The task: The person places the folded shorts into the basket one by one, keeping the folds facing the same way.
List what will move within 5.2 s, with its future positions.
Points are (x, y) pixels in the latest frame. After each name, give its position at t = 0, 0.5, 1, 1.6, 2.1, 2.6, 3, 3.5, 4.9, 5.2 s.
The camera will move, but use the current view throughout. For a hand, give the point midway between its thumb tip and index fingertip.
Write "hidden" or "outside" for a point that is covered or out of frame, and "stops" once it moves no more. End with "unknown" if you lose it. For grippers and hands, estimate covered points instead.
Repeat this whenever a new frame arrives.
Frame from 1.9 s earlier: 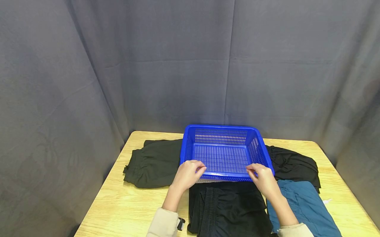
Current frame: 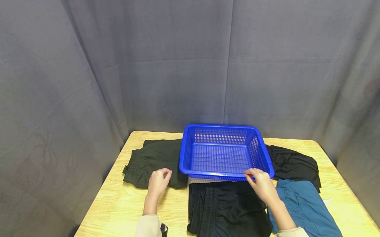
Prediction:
left hand: (173, 169) (172, 172) (164, 177) (160, 183) (156, 176) (153, 177) (151, 170) (155, 161) (151, 158) (150, 155)

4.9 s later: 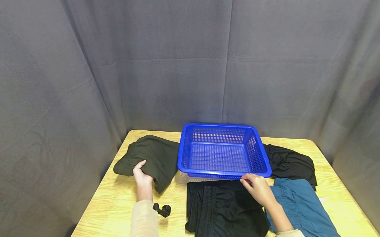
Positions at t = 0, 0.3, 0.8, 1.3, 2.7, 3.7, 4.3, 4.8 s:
dark olive green folded shorts: (151, 157) (150, 155) (143, 147) (140, 142) (153, 140) (178, 147) (198, 154) (207, 157)
left hand: (149, 157) (148, 154) (147, 148) (146, 145) (158, 149) (180, 157) (197, 163) (206, 166)
right hand: (239, 177) (238, 178) (238, 178) (238, 178) (236, 179) (230, 181) (224, 177) (229, 171)

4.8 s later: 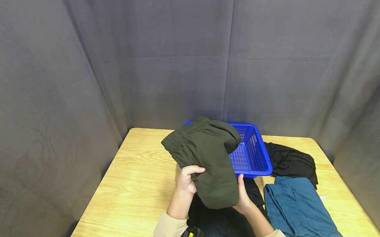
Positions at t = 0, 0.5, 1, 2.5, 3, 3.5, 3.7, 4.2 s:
dark olive green folded shorts: (207, 155) (214, 158) (224, 162) (220, 168) (216, 168) (219, 170) (221, 170) (222, 163)
right hand: (230, 169) (231, 165) (240, 158) (235, 156) (240, 157) (245, 157) (247, 155) (249, 150)

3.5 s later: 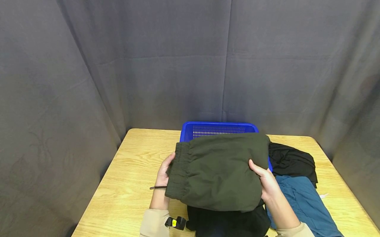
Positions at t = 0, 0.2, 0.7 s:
dark olive green folded shorts: (218, 171) (221, 171) (221, 164)
left hand: (181, 148) (188, 149) (192, 143)
right hand: (245, 158) (247, 155) (249, 150)

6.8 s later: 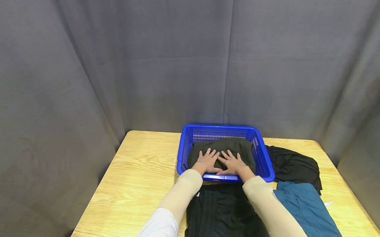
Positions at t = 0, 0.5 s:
right hand: (218, 162) (231, 163)

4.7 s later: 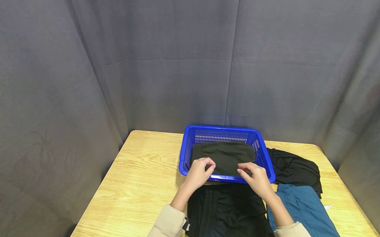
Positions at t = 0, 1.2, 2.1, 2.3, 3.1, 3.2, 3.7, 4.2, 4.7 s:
left hand: (214, 163) (215, 177) (214, 187) (213, 188) (210, 192) (210, 192) (206, 189) (201, 189) (203, 196)
right hand: (237, 166) (237, 182) (237, 191) (237, 192) (241, 196) (241, 196) (247, 195) (254, 194) (253, 194)

